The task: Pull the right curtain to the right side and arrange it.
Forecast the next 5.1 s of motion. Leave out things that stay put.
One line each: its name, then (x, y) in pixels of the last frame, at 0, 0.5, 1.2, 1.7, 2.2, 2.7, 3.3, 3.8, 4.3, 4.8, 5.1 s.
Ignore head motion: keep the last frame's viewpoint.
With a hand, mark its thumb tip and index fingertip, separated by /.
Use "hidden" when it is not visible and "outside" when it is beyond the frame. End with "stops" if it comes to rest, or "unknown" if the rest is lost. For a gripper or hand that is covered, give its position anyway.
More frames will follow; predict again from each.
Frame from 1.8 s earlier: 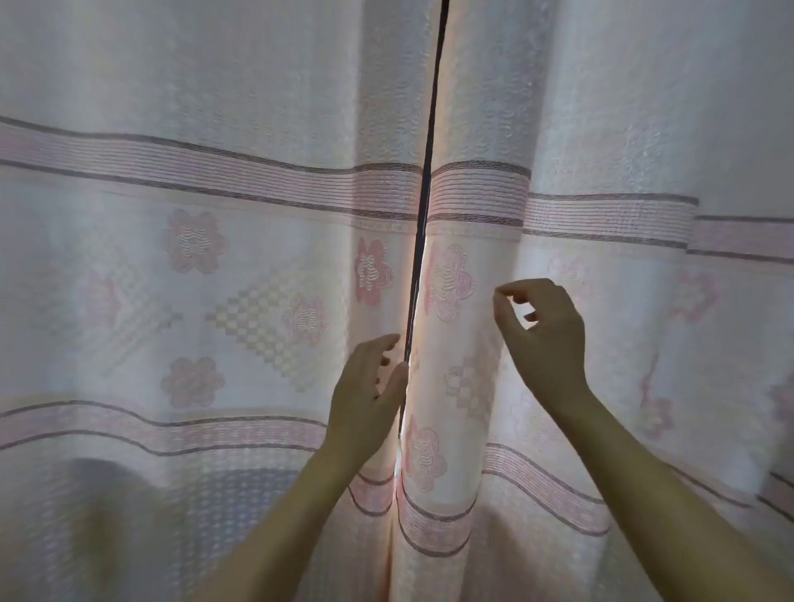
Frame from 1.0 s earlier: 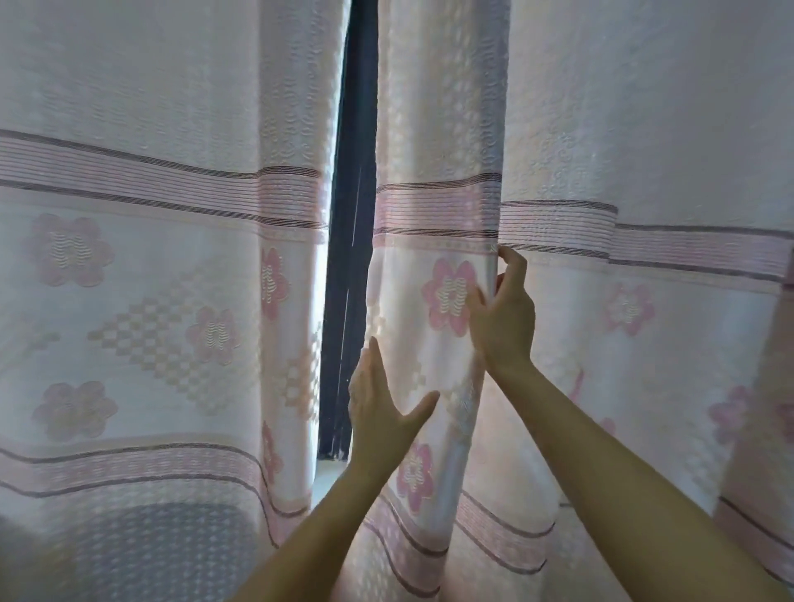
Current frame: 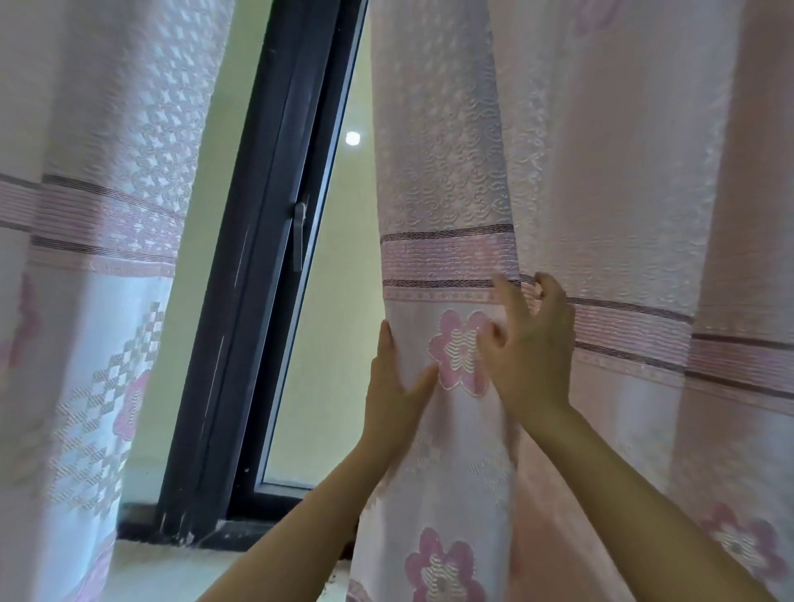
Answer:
pink floral curtain: (558, 317) (611, 304) (729, 341) (672, 338) (743, 352) outside outside outside outside outside (793, 457)
left hand: (451, 356)/(400, 313) (535, 358)/(482, 310) (687, 412)/(660, 326) (690, 318)/(612, 272) (761, 342)/(699, 312) outside outside outside outside outside outside
right hand: (489, 320)/(500, 281) (565, 299)/(584, 235) outside (744, 380)/(754, 393) (781, 385)/outside outside outside outside outside outside outside

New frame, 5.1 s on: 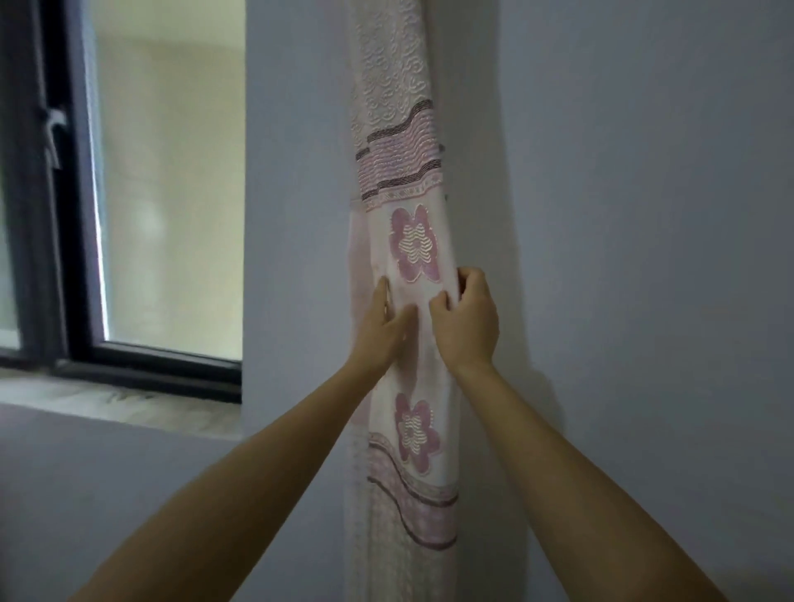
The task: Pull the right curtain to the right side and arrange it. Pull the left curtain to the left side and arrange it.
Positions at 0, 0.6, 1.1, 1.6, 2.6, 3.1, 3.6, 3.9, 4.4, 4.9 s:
pink floral curtain: (403, 273) (315, 337) (233, 435) (233, 435) hidden hidden hidden hidden hidden hidden
left hand: (416, 302)/(397, 274) (316, 458)/(330, 449) outside outside outside outside outside outside outside outside
right hand: (442, 291)/(447, 278) (313, 361)/(325, 326) outside outside outside outside outside outside outside outside

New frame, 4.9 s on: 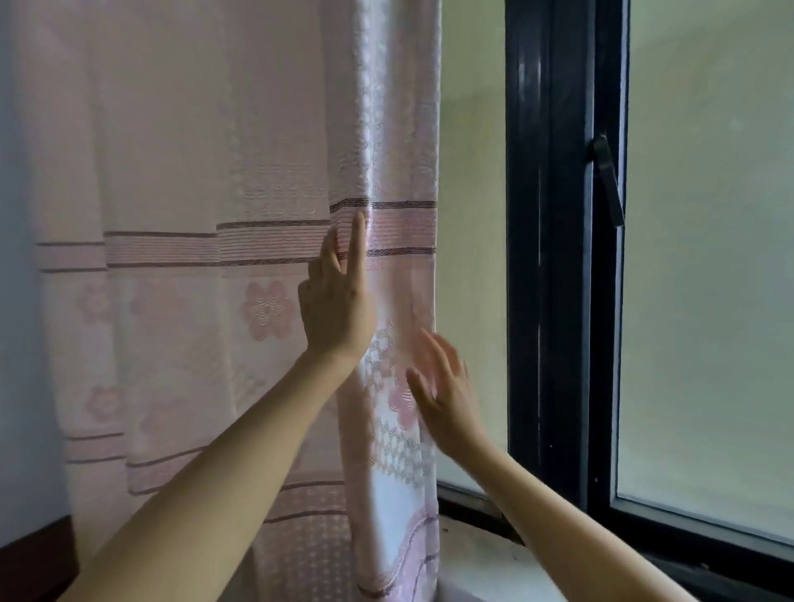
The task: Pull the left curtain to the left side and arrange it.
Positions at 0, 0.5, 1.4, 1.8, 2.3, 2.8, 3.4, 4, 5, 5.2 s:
pink floral curtain: (254, 304) (273, 281) (149, 266) (138, 256) (143, 246) (129, 240) (50, 242) (56, 251) outside outside
left hand: (344, 295)/(352, 223) (328, 287)/(248, 250) (197, 271)/(185, 278) (178, 269)/(169, 273) (177, 268)/(98, 259) (118, 277)/(107, 294) (45, 270)/(36, 285) (49, 276)/(24, 287) (23, 276)/outside (15, 276)/outside
right hand: (405, 364)/(418, 324) (364, 285)/(396, 240) (236, 276)/(252, 252) (189, 196)/(216, 175) (188, 169)/(197, 161) (145, 185)/(150, 196) (49, 183)/(58, 205) (51, 198)/(63, 209) (18, 209)/(19, 220) (11, 208)/(16, 219)

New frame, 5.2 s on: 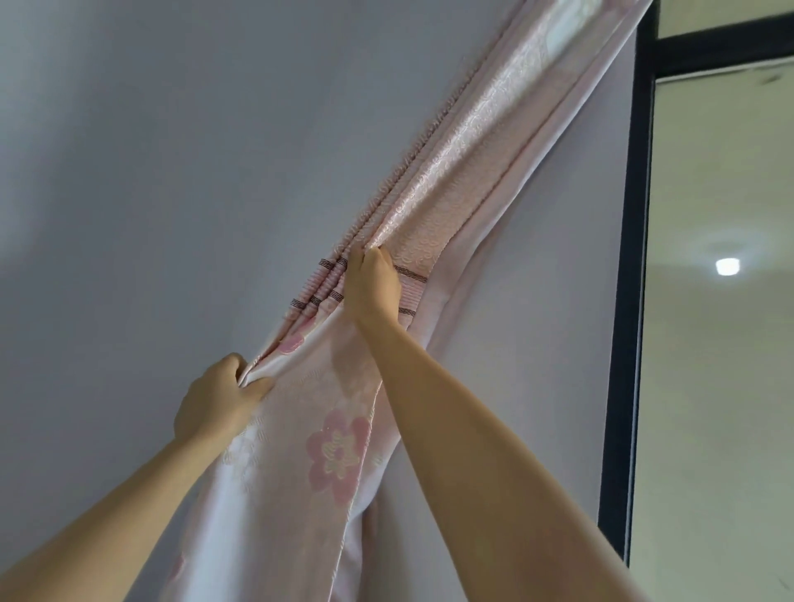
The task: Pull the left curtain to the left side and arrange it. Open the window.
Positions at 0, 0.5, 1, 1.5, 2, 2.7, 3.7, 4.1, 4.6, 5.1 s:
pink floral curtain: (347, 335) (234, 300) (213, 292) (253, 330) (317, 379) (408, 434) outside outside outside outside
left hand: (265, 375)/(230, 385) (139, 338)/(108, 351) (130, 314)/(96, 322) (178, 361)/(144, 368) (254, 422)/(236, 421) (334, 501)/(329, 512) outside outside unknown
right hand: (361, 249)/(348, 270) (253, 211)/(242, 236) (231, 214)/(229, 222) (268, 252)/(269, 266) (328, 293)/(320, 316) (408, 332)/(405, 362) unknown

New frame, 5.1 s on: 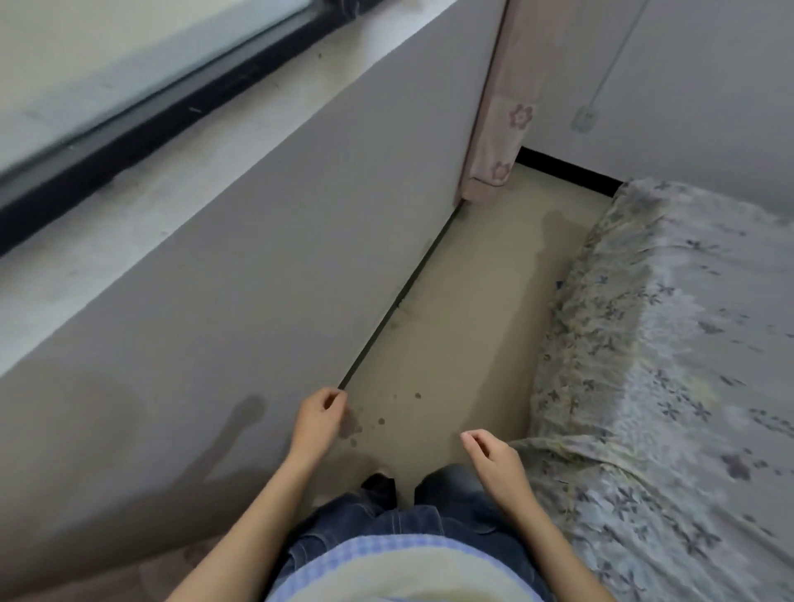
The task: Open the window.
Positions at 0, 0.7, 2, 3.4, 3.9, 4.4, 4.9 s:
left hand: (344, 395)/(354, 407) (517, 235)/(520, 244) (498, 32)/(494, 45) outside outside outside outside
right hand: (464, 438)/(461, 455) (591, 248)/(585, 252) (515, 31)/(507, 36) outside outside outside outside

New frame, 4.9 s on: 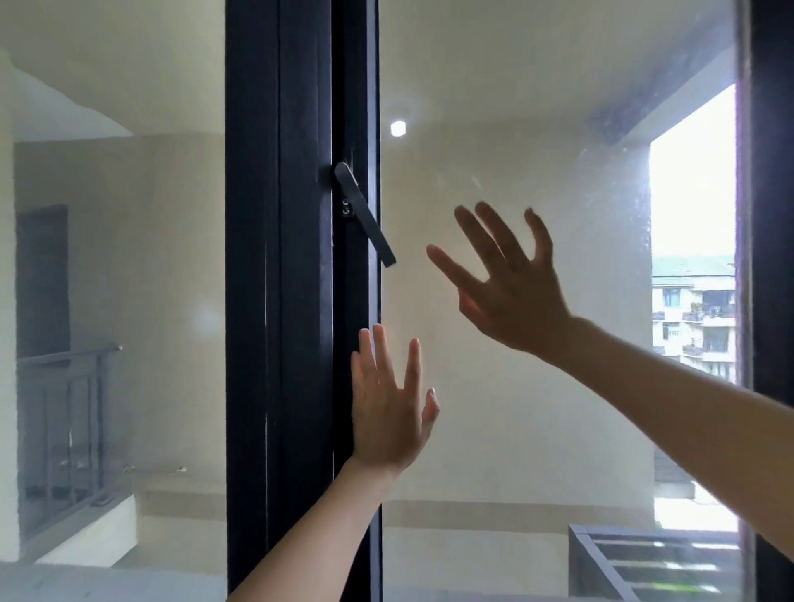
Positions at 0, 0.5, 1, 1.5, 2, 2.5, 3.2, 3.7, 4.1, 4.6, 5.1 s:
black-framed window sash with lever handle: (552, 273) (552, 273) (548, 298) (551, 285) hidden hidden (543, 333) (532, 348) (531, 370) (534, 352) (543, 357)
left hand: (430, 381)/(405, 335) (467, 457)/(425, 407) stops
right hand: (466, 272)/(437, 233) (534, 404)/(522, 361) (360, 232)/(358, 223) (426, 160)/(425, 156) unknown

